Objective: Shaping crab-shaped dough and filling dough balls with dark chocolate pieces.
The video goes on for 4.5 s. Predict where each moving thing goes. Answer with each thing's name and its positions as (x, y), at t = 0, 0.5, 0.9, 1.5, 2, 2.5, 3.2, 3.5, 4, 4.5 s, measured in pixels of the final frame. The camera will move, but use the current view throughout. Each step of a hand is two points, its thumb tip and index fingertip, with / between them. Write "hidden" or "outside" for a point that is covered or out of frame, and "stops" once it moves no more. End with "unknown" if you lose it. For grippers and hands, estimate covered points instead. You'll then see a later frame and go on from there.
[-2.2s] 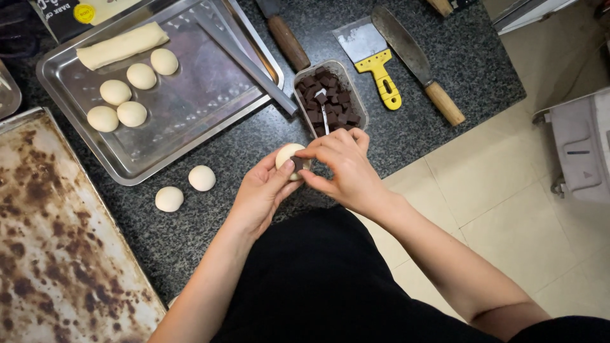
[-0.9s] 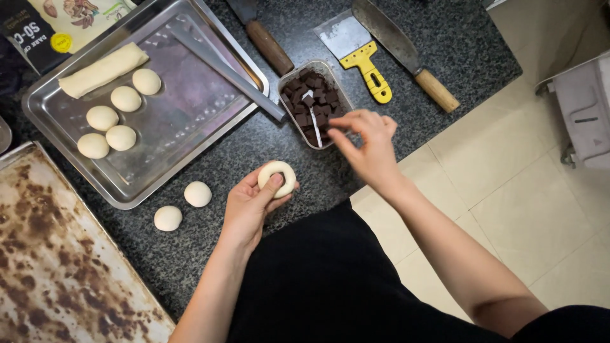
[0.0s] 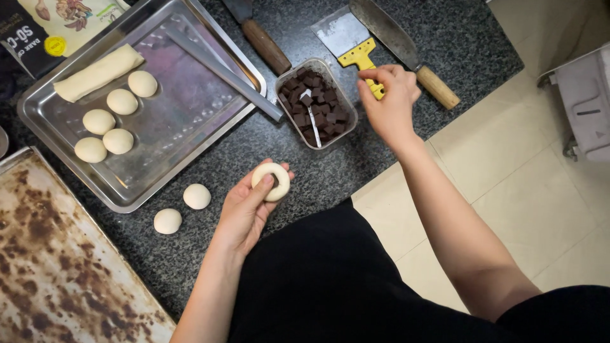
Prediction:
right hand: (359, 86)/(361, 78) (355, 103)/(357, 97) (351, 105)/(352, 99) (339, 100)/(343, 100) (331, 97)/(332, 96) (304, 108)/(308, 98) (325, 105)/(327, 101) (322, 105)/(326, 98) (303, 91)/(307, 81) (299, 84)/(309, 80)

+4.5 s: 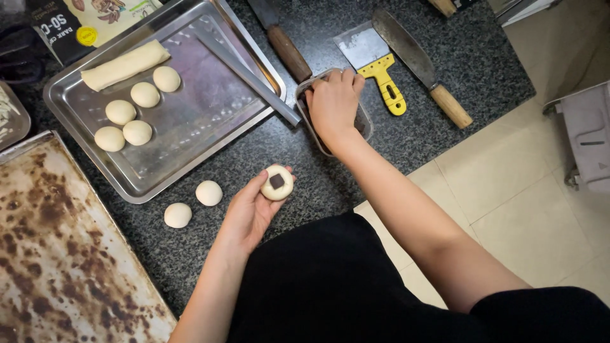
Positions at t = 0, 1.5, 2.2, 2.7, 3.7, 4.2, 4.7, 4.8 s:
round white dough ball: (276, 182) (270, 190) (254, 217) (257, 219) (258, 205) (261, 210) stops
dark chocolate square: (276, 181) (284, 182) (274, 204) hidden hidden hidden hidden hidden
left hand: (262, 172)/(282, 168) (283, 187)/(279, 160) (273, 202)/(276, 177) (281, 201)/(281, 172) (260, 185)/(289, 178) (259, 177)/(292, 186) (264, 170)/(299, 182) (256, 171)/(294, 176)
right hand: (309, 92)/(318, 88) (305, 180)/(303, 173) (285, 218)/(287, 209) (280, 215)/(281, 208) (280, 196)/(283, 190) (284, 196)/(285, 191) (282, 194)/(285, 191) (282, 189)/(288, 186)

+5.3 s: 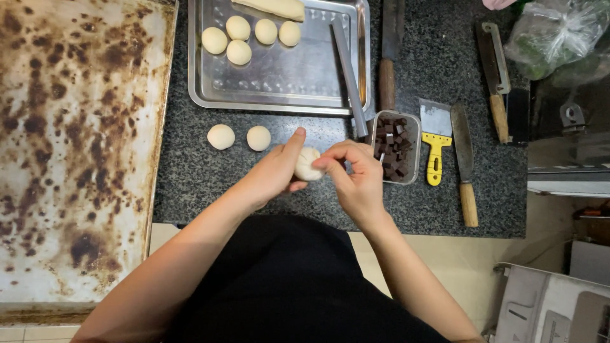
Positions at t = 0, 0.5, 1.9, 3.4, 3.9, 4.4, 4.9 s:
round white dough ball: (308, 164) (300, 172) (312, 134) stops
round white dough ball: (239, 52) (239, 52) (239, 52) hidden (303, 159) (321, 164) (307, 171)
left hand: (302, 130)/(307, 175) (302, 134)/(309, 182) (269, 56)/(257, 28) (327, 163)/(327, 129) (294, 165)/(302, 142) (310, 174)/(316, 155) (304, 178)/(297, 166)
right hand: (320, 161)/(320, 161) (312, 173)/(312, 173) (317, 137)/(322, 126) (386, 205)/(390, 202) (391, 192)/(394, 189) (382, 189)/(384, 186) (392, 179)/(398, 178)

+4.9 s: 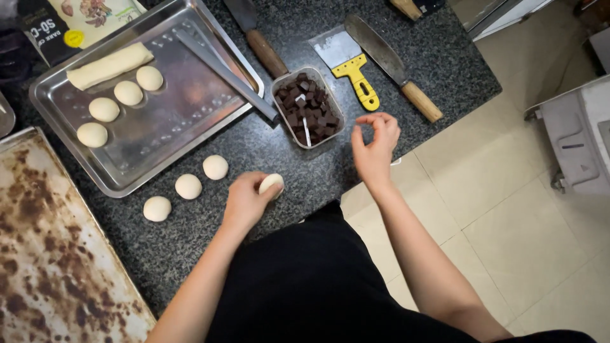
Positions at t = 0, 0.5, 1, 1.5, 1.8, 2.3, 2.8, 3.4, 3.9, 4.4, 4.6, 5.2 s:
round white dough ball: (271, 185) (276, 185) (286, 175) (284, 174) (279, 175) (276, 185) (275, 189) (282, 190) (289, 176) (281, 185) (278, 190) (271, 187)
dark chocolate square: hidden hidden (317, 145) (292, 170) (287, 174) (283, 183) (283, 189) (288, 188) (301, 167) hidden hidden hidden
left hand: (280, 189)/(270, 182) (272, 184)/(275, 176) (269, 169)/(287, 166) (271, 168)/(288, 159) (282, 173)/(292, 160) (282, 185)/(289, 163) (289, 190)/(293, 163) (284, 194)/(286, 152) (284, 169)/(301, 155) (278, 167)/(300, 167) (277, 165)/(299, 181) (253, 162)/(301, 170)
right hand: (356, 129)/(360, 123) (338, 138)/(340, 127) (320, 155)/(325, 141) (296, 185)/(301, 172) (297, 190)/(298, 172) (298, 198)/(295, 178) (292, 199)/(296, 181) (294, 196)/(304, 186) (308, 177)/(312, 170) (298, 183)/(299, 170) (296, 185)/(303, 181) (295, 174)/(301, 173)

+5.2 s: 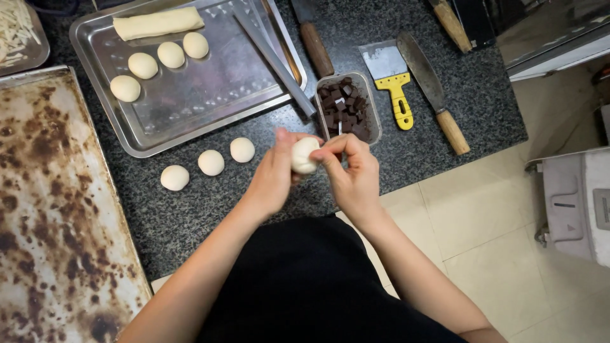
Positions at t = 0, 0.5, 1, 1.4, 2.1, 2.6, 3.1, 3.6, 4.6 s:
round white dough ball: (305, 155) (286, 171) (273, 193) (202, 180) (180, 179) stops
round white dough ball: (125, 88) (125, 88) (125, 88) (125, 88) (125, 88) (143, 31) (275, 138) (276, 147) (279, 164)
left hand: (280, 130)/(318, 152) (262, 119)/(292, 179) (299, 145)/(293, 195) (240, 166)/(224, 171) (173, 107)/(153, 91) (162, 52)/(147, 27) (280, 151)/(278, 132) (303, 148)/(290, 112) (265, 172)/(270, 159)
right hand: (316, 153)/(321, 154) (300, 170)/(307, 168) (289, 191)/(302, 168) (258, 171)/(276, 161) (280, 126)/(290, 129) (285, 125)/(296, 129) (293, 126)/(302, 132) (354, 147)/(358, 158) (362, 134)/(366, 134)

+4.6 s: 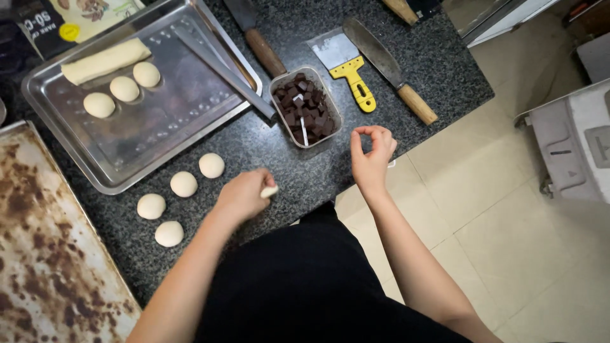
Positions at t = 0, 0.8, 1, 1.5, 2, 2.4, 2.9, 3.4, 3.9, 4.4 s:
round white dough ball: (269, 191) (267, 178) (270, 183) (282, 165) (286, 163) (277, 172) (269, 177) (266, 180) stops
dark chocolate square: hidden hidden hidden (316, 146) (296, 164) (281, 174) (272, 177) (269, 181) stops
small white plastic spoon: (302, 121) (302, 121) (302, 121) (302, 121) (302, 121) (302, 121) (302, 121) (302, 121) (302, 121) (320, 134)
left hand: (266, 196)/(268, 182) (275, 183)/(261, 162) (280, 188)/(272, 175) (268, 157)/(282, 155) (270, 156)/(285, 149) (281, 170)/(280, 160) (268, 168)/(277, 165) (266, 173)/(273, 169) (259, 173)/(270, 170) (259, 176)/(270, 173)
right hand: (353, 135)/(358, 134) (335, 126)/(320, 122) (335, 129)/(324, 122) (319, 160)/(316, 139) (302, 179)/(302, 159) (304, 185)/(308, 163) (340, 149)/(341, 144) (355, 136)/(357, 130) (349, 122)/(351, 117) (310, 154)/(325, 156)

